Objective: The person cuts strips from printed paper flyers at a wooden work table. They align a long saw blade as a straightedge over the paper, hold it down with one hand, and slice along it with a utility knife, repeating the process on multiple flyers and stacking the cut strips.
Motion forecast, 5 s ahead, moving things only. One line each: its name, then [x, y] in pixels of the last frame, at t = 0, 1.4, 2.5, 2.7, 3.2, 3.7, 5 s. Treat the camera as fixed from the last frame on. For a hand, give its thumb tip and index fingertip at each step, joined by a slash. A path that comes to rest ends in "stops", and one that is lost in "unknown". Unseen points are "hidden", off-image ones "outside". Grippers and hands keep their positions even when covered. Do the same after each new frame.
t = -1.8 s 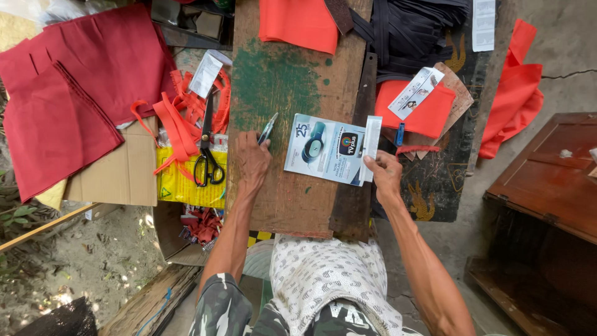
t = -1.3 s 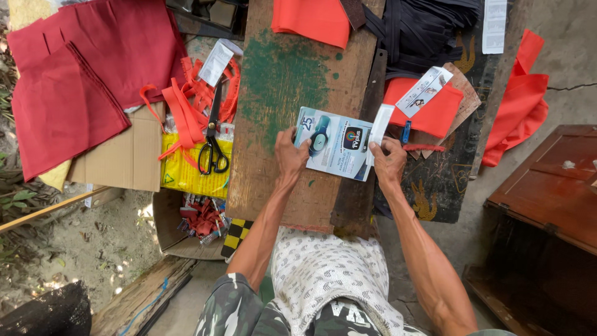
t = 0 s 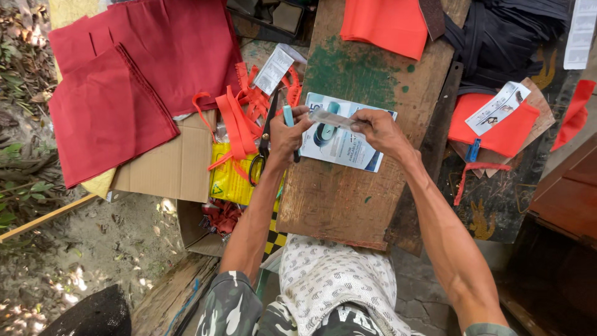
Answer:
light blue printed flyer stack: [343, 133] [341, 134] [344, 133] [344, 133] [347, 133] [346, 134] [330, 127]
white printed paper strip: [333, 119] [342, 109] stops
teal utility knife: [289, 119] [287, 120] [290, 123] [258, 146] [291, 126] [291, 126] [338, 231]
long rusty saw blade: [431, 149] [431, 149] [431, 149] [431, 149] [431, 149] [431, 149] [378, 172]
left hand: [311, 117]/[307, 110] [296, 117]/[287, 98] [300, 121]/[295, 102] [269, 143]/[266, 137] [302, 128]/[294, 106] [302, 127]/[295, 106] [352, 229]/[342, 234]
right hand: [355, 127]/[353, 122] [368, 121]/[373, 104] [377, 138]/[391, 116] [379, 144]/[393, 122] [379, 147]/[402, 123] [378, 147]/[396, 125] [381, 166]/[388, 163]

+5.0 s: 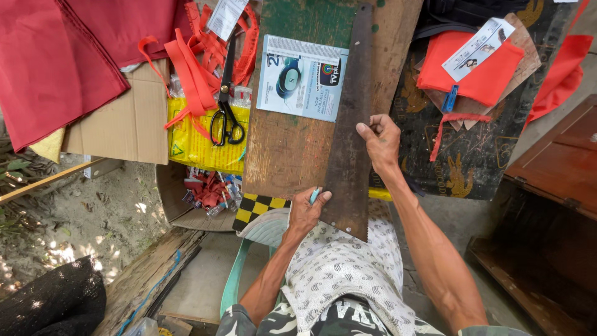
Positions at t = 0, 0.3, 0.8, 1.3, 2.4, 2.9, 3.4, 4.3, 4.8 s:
long rusty saw blade: [352, 126] [348, 119] [348, 116] [348, 114] stops
left hand: [329, 193]/[320, 200] [324, 191]/[320, 192] [324, 184]/[320, 183] [325, 182]/[320, 182] [324, 180]/[319, 182] [325, 182]/[320, 184] [326, 183]/[320, 184] [326, 181]/[322, 185] [326, 181]/[324, 189]
right hand: [359, 125]/[367, 122] [350, 107]/[366, 69] [343, 105]/[352, 59] [342, 104]/[346, 58] [342, 110]/[349, 60] [340, 125]/[350, 61] [340, 124]/[350, 61] [340, 123]/[351, 60] [344, 125]/[353, 58]

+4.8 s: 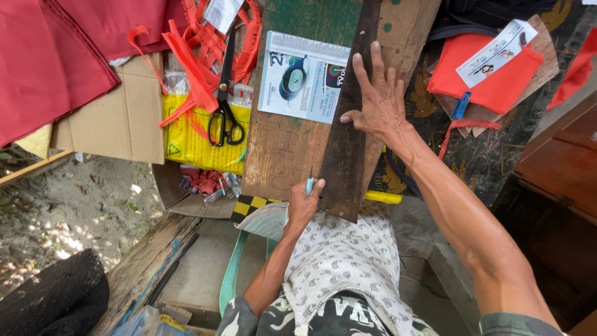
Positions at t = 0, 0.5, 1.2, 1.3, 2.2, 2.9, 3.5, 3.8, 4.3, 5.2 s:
teal utility knife: [309, 186] [317, 77] [334, 75] [334, 73] [337, 73] [337, 74] [327, 115] [322, 143] [204, 91] [217, 36]
large black scissors: [223, 89] [223, 89] [223, 89] [223, 89] [223, 89] [223, 89] [223, 89] [223, 89] [222, 85] [210, 12]
left hand: [324, 180]/[320, 187] [327, 83]/[310, 87] [340, 78]/[333, 66] [340, 76]/[337, 65] [337, 73]/[335, 81] [338, 78]/[337, 84] [328, 122]/[328, 125] [322, 148]/[322, 151] [222, 90]/[206, 86] [223, 37]/[211, 16]
right hand: [344, 124]/[357, 55] [343, 122]/[357, 54] [341, 127]/[351, 57] [345, 127]/[349, 58] [344, 127]/[347, 61] [353, 126]/[347, 62] [344, 121]/[336, 63] [343, 122]/[337, 62] outside outside

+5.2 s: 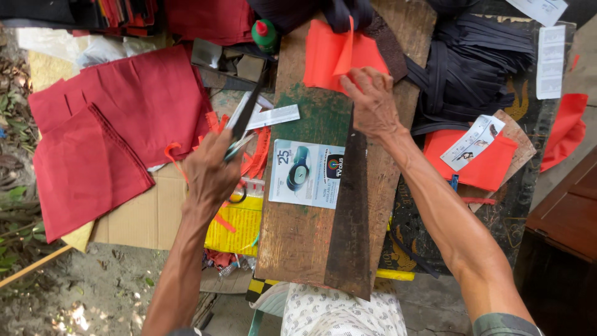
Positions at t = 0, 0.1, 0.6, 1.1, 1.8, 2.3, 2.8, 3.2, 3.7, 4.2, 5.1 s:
teal utility knife: [236, 147] [285, 114] [358, 60] [334, 62] [338, 162] [337, 157] [338, 157] [338, 158] [336, 177] [333, 197] [269, 197]
large black scissors: [231, 138] [280, 101] [356, 53] [310, 101] stops
folded bright orange fabric: [343, 58] [346, 54] [359, 56] [365, 102] stops
left hand: [241, 147]/[232, 134] [278, 116]/[278, 103] [348, 63]/[347, 58] [335, 72]/[329, 61] [341, 166]/[340, 159] [337, 159]/[339, 154] [339, 161]/[339, 163] [339, 163]/[339, 164] [336, 180]/[336, 183] [333, 201]/[334, 203] [281, 193]/[265, 187]
right hand: [357, 96]/[343, 72] [350, 99]/[339, 72] [354, 108]/[332, 79] [347, 195]/[355, 151] [345, 205]/[350, 151] [345, 202]/[348, 151] [348, 198]/[347, 149] [351, 198]/[345, 149] [349, 196]/[343, 148] stops

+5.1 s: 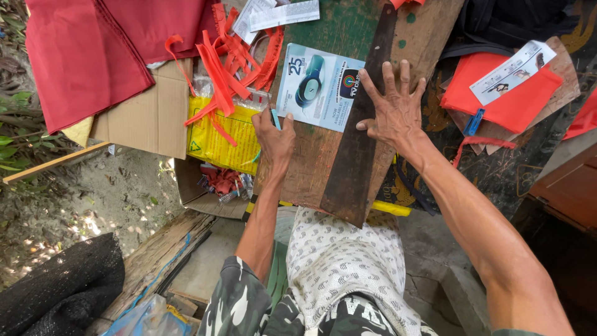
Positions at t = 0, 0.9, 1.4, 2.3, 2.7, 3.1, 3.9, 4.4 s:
teal utility knife: [276, 119] [269, 118] [350, 89] [351, 86] [353, 86] [353, 87] [335, 145] [331, 152]
left hand: [289, 117]/[274, 109] [284, 109]/[272, 109] [353, 93]/[353, 86] [352, 93]/[352, 83] [354, 87]/[351, 92] [355, 88]/[352, 96] [337, 142]/[337, 139] [330, 154]/[329, 144]

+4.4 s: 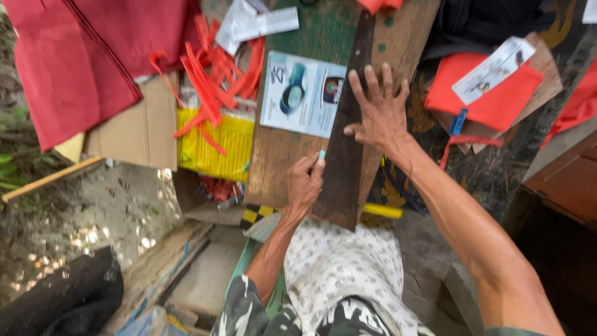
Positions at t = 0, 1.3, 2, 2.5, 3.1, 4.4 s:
light blue printed flyer stack: [302, 94] [297, 96] [283, 99] [304, 100] [288, 118] [299, 140]
teal utility knife: [321, 156] [262, 83] [244, 99] [263, 98] [249, 120] [209, 83]
long rusty saw blade: [348, 119] [352, 116] [349, 116] [470, 118] [488, 123] [488, 123]
bunch of blue printed paper strips: hidden hidden hidden [359, 95] [359, 95] [219, 52]
left hand: [320, 158]/[319, 148] [274, 87]/[266, 84] [257, 96]/[255, 95] [281, 95]/[278, 100] [266, 117]/[263, 122] [227, 79]/[222, 76]
right hand: [346, 133]/[353, 72] [371, 194]/[389, 184] [351, 228]/[353, 226] [422, 223]/[424, 216] [375, 139]/[389, 122] [311, 91]/[317, 66]

